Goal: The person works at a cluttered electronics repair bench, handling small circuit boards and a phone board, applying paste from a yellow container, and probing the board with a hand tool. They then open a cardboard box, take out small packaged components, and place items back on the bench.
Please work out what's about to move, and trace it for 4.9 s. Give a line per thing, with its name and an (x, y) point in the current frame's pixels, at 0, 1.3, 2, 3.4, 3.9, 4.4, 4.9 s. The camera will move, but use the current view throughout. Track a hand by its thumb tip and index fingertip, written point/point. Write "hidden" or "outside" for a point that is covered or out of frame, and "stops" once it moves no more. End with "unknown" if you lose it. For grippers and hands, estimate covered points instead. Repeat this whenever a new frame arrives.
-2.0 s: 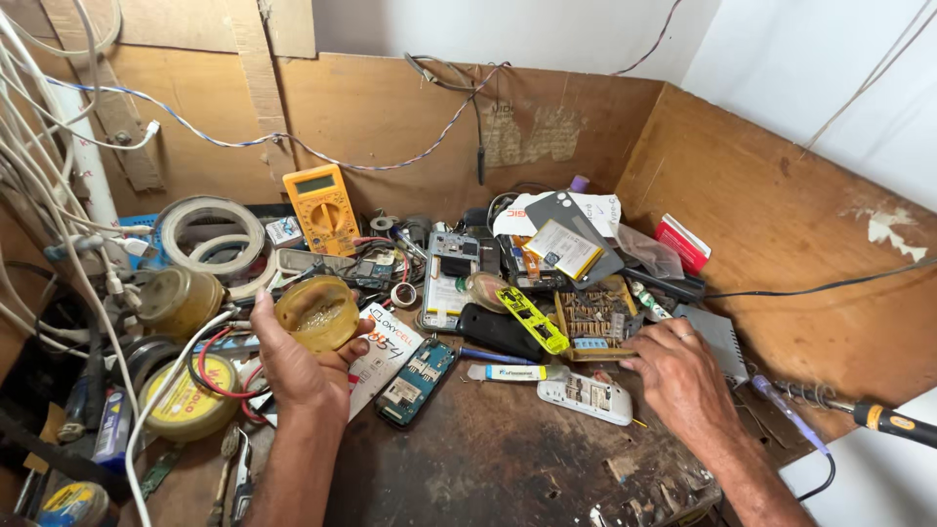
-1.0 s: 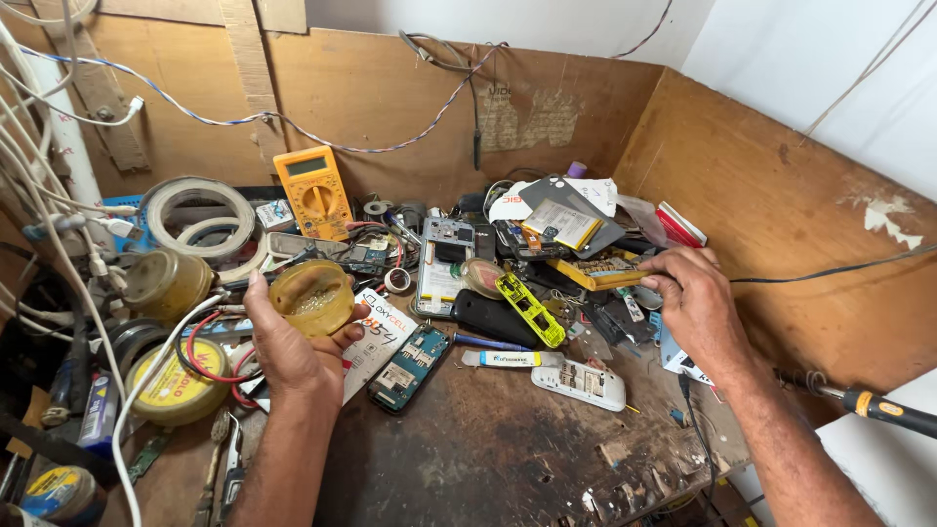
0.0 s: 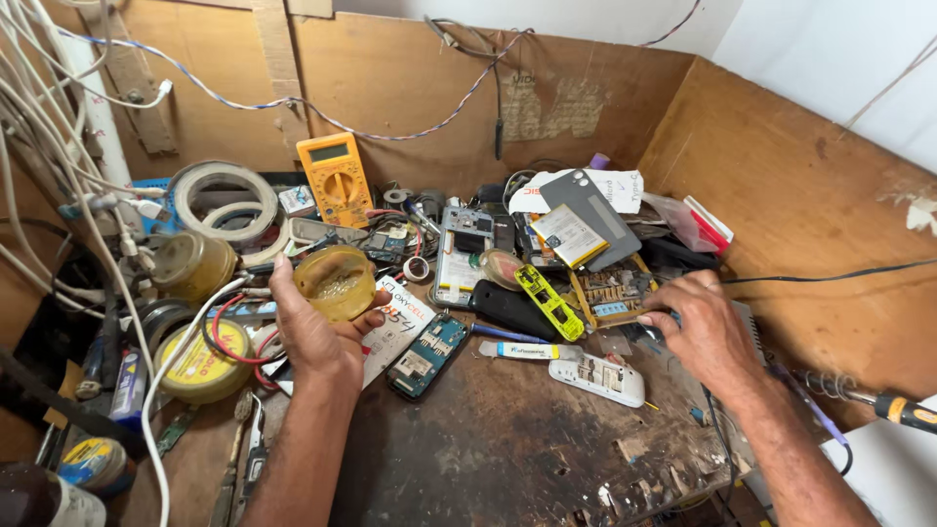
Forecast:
translucent yellow paste container: (334, 283) (344, 278) (346, 275) (348, 276) (347, 276) (356, 274) (347, 276)
yellow-framed circuit board tray: (612, 293) (583, 309) stops
neon yellow phone housing: (549, 302) (515, 264) (518, 273) (519, 282) stops
black phone back cover: (509, 310) (509, 310) (509, 310) (601, 252) (610, 267) (584, 275) (585, 287)
left hand: (275, 261)/(341, 256) (284, 257)/(349, 253) (285, 254)/(351, 249) stops
right hand: (642, 320)/(649, 305) (521, 272)/(527, 266) (520, 296)/(540, 283) (610, 255)/(625, 253) (619, 271)/(630, 271) (604, 251)/(614, 242) (461, 300)/(468, 288)

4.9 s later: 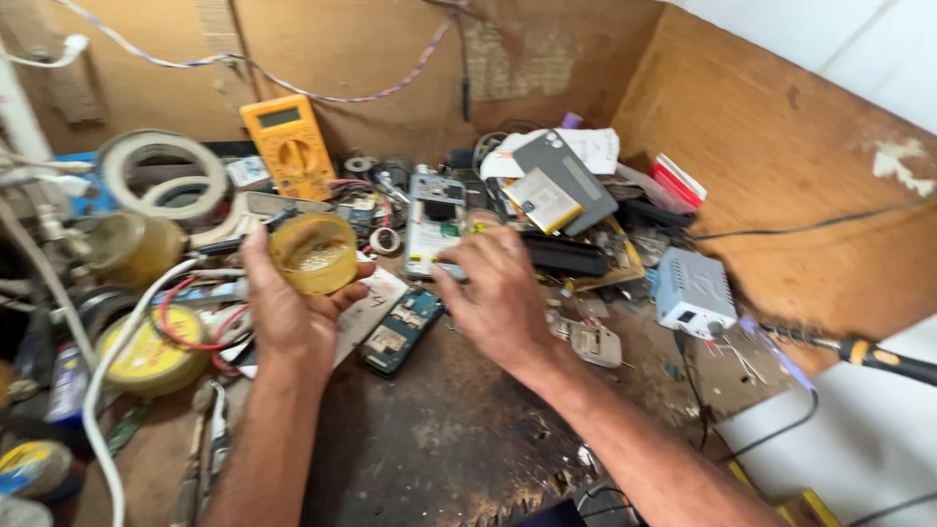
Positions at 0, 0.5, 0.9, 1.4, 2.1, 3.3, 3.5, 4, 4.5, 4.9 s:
translucent yellow paste container: (315, 253) (345, 250) (439, 266) (461, 259) (486, 242) (485, 235) (485, 234) (481, 238) (480, 241) (473, 244)
left hand: (250, 230)/(324, 223) (278, 230)/(353, 223) (395, 226)/(447, 237) (415, 240)/(437, 252) (420, 252)/(410, 240) (144, 316)/(131, 304) (142, 315)/(128, 300) (118, 261)/(104, 246) (195, 247)/(185, 227) (296, 218)/(324, 209)
right hand: (436, 272)/(443, 260) (436, 271)/(442, 260) (432, 318)/(446, 227) (455, 295)/(478, 226) (471, 266)/(499, 232) (467, 263)/(507, 227) (465, 263)/(504, 227) (458, 263)/(496, 221) (454, 267)/(490, 220) (453, 272)/(490, 220)

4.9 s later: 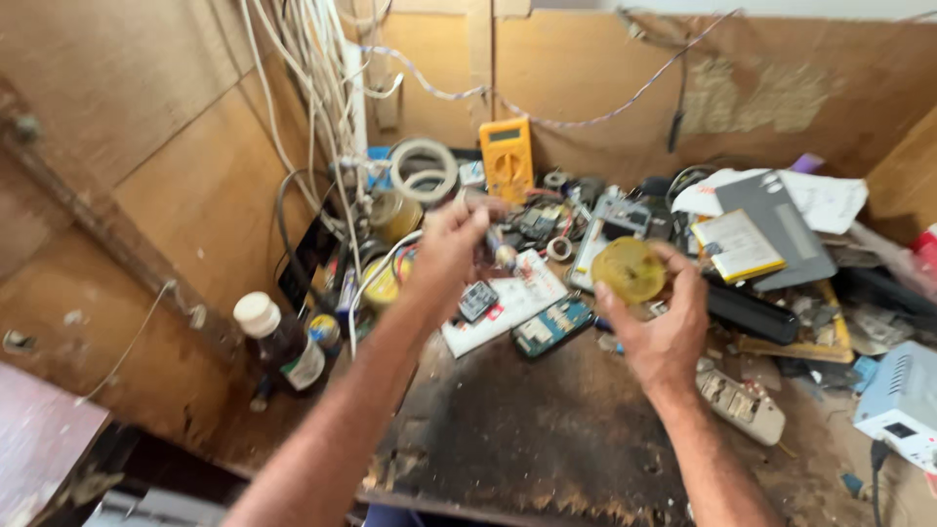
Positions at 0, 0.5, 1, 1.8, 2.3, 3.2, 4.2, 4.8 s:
translucent yellow paste container: (630, 269) (610, 280) (564, 239) (561, 252) (564, 257) (562, 255) (533, 219) (540, 215)
small dark-handled screwdriver: (486, 249) (502, 341) (538, 303) (625, 271) (604, 277) (614, 272) (650, 266) (634, 275)
left hand: (484, 212)/(506, 210) (557, 240)/(591, 287) (529, 225)/(581, 236) (531, 223)/(574, 235) (537, 226)/(577, 246) (532, 227)/(572, 243) (557, 235)/(510, 199) (510, 293)/(502, 249)
right hand: (601, 290)/(654, 251) (589, 307)/(638, 249) (559, 331)/(541, 297) (613, 275)/(611, 247) (591, 272)/(595, 254) (630, 275)/(618, 268) (668, 267)/(661, 259) (637, 268)/(634, 265)

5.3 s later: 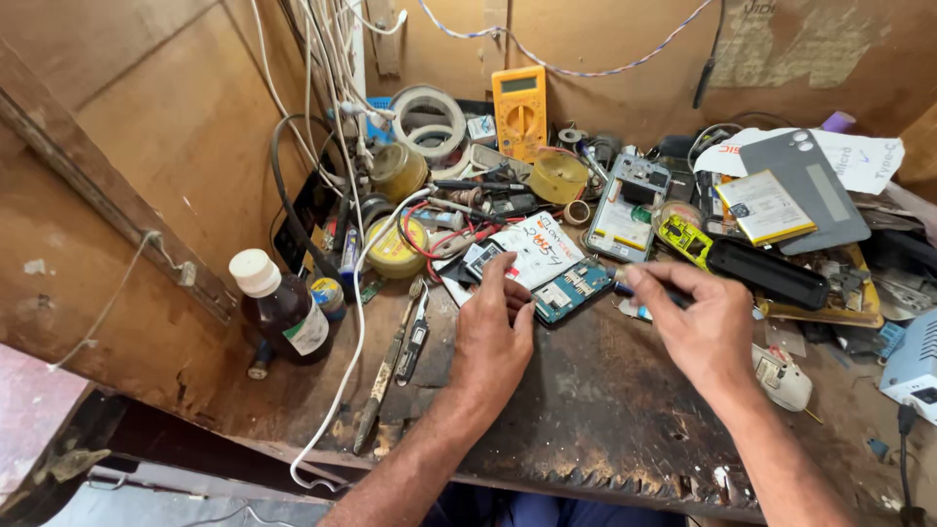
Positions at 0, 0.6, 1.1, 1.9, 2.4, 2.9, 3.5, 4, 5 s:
small dark-handled screwdriver: (632, 290) (618, 310) (605, 316) (591, 326) (587, 320) (587, 324) (698, 284) (651, 272) (629, 271)
right hand: (634, 275)/(635, 271) (612, 304)/(613, 297) (601, 315)/(603, 301) (598, 338)/(590, 316) (603, 345)/(585, 323) (608, 352)/(585, 326) (689, 281)/(706, 277) (647, 271)/(659, 265) (622, 280)/(635, 266)

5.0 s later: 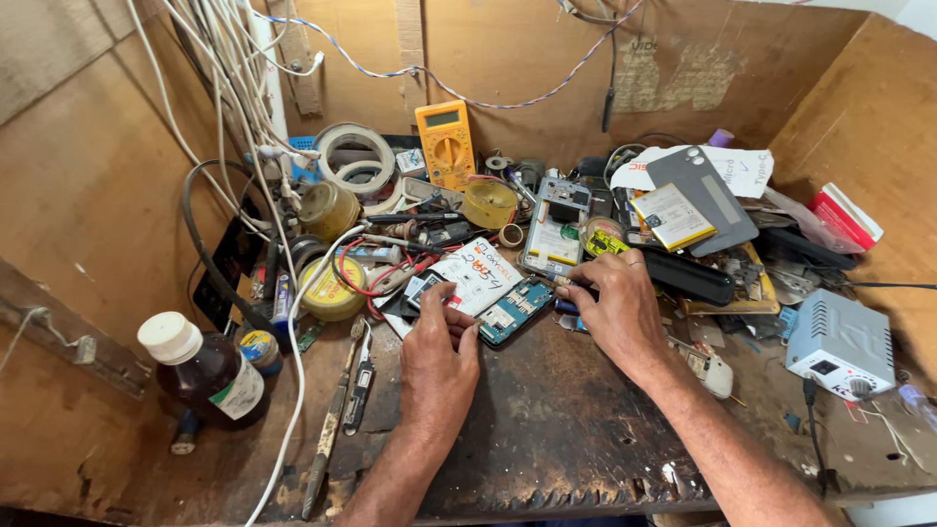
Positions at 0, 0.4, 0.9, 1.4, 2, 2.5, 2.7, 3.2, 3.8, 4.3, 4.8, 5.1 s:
purple soldering iron: (919, 407) (919, 407) (919, 407) (925, 437) outside (598, 320) (597, 328) (591, 332) stops
left hand: (472, 330)/(451, 288) (470, 328)/(452, 287) (449, 326)/(428, 289) (450, 327)/(431, 286) (460, 327)/(443, 284) (481, 320)/(460, 278) stops
right hand: (564, 292)/(573, 277) (573, 284)/(582, 267) (904, 305)/(907, 305) outside/(931, 418) outside (556, 308)/(550, 293) (556, 319)/(551, 308) (550, 325)/(549, 317) stops

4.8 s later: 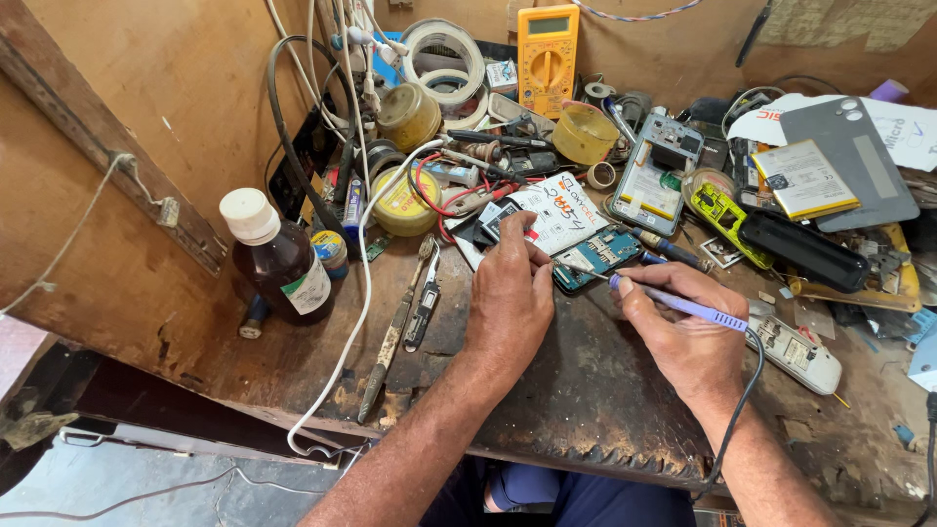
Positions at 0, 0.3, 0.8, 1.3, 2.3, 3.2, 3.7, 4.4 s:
purple soldering iron: (676, 302) (672, 301) (670, 301) (673, 303) (669, 303) (734, 286) (730, 288) (693, 297)
phone with teal circuit board: (597, 258) (597, 258) (597, 258) (597, 258) (597, 258) (613, 248) (577, 224) (566, 200)
left hand: (542, 268)/(529, 220) (543, 269)/(529, 219) (543, 269)/(532, 221) (541, 266)/(527, 219) (531, 261)/(519, 217) (601, 263)/(568, 226) (587, 222)/(570, 214) (563, 201)/(539, 164)
right hand: (626, 284)/(625, 275) (621, 285)/(621, 276) (619, 285)/(620, 274) (621, 286)/(621, 277) (617, 285)/(618, 277) (699, 243)/(703, 238) (698, 247)/(702, 237) (652, 267)/(659, 255)

